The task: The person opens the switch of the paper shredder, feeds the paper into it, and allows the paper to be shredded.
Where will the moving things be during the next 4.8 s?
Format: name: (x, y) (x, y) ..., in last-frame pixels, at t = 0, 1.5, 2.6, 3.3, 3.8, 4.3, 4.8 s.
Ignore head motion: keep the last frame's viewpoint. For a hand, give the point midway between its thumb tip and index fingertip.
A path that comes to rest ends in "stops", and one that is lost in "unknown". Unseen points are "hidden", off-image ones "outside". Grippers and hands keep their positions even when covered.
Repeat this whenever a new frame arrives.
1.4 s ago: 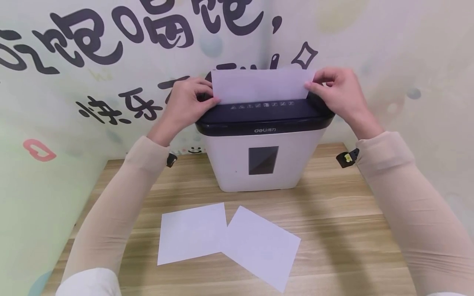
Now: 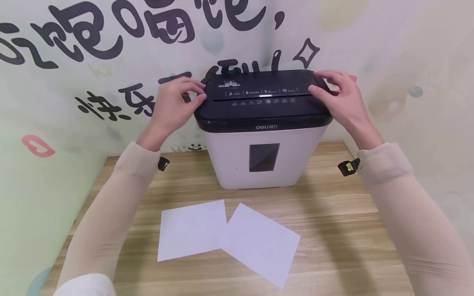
left hand: (204, 95) (179, 155) (216, 196) (237, 207) (244, 211) stops
right hand: (312, 81) (343, 147) (311, 197) (296, 228) (291, 240) (290, 239) (290, 230)

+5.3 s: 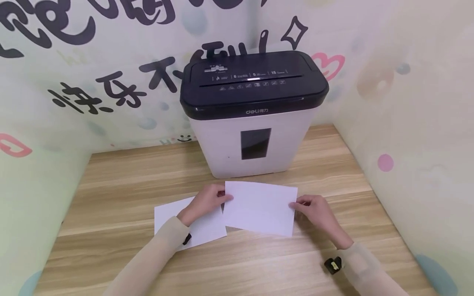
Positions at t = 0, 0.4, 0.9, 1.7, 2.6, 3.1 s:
white paper sheet: (259, 208) (261, 192) (258, 176) (252, 109) (249, 62) (246, 49)
left hand: (230, 199) (226, 193) (214, 173) (194, 119) (186, 70) (185, 56)
right hand: (290, 205) (293, 195) (298, 176) (313, 110) (311, 60) (305, 49)

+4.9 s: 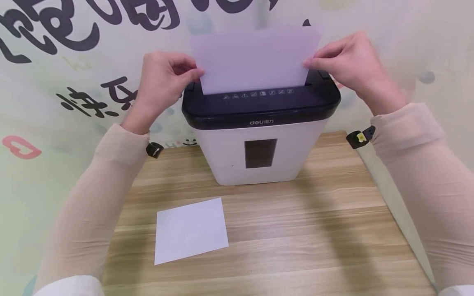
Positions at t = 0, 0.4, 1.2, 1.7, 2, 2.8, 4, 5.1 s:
white paper sheet: (255, 64) (256, 70) (256, 78) (256, 88) hidden hidden hidden hidden
left hand: (203, 71) (204, 79) (206, 87) (204, 86) (193, 77) (157, 103) (145, 184) (148, 215)
right hand: (304, 65) (302, 72) (303, 80) (303, 77) (317, 60) (343, 89) (314, 165) (260, 201)

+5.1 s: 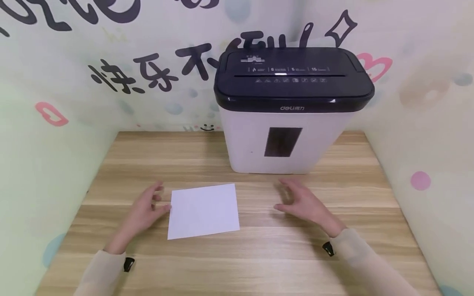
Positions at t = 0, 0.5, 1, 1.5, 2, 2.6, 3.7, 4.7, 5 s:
white paper sheet: (204, 211) (204, 211) (204, 211) (203, 210) (204, 207) (208, 186) (230, 159) (269, 139) (277, 124)
left hand: (166, 194) (167, 202) (172, 205) (172, 207) (172, 213) (173, 194) (185, 167) (216, 142) (219, 130)
right hand: (276, 192) (256, 195) (236, 199) (232, 201) (234, 206) (244, 183) (279, 162) (324, 145) (336, 130)

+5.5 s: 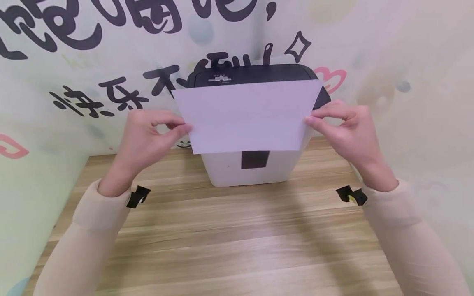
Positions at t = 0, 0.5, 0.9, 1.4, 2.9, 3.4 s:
white paper sheet: (248, 118) (253, 88) (256, 77) (254, 58) (255, 70) (254, 75)
left hand: (190, 128) (193, 100) (196, 89) (194, 72) (206, 81) (206, 90)
right hand: (307, 120) (312, 89) (317, 78) (312, 61) (302, 72) (299, 80)

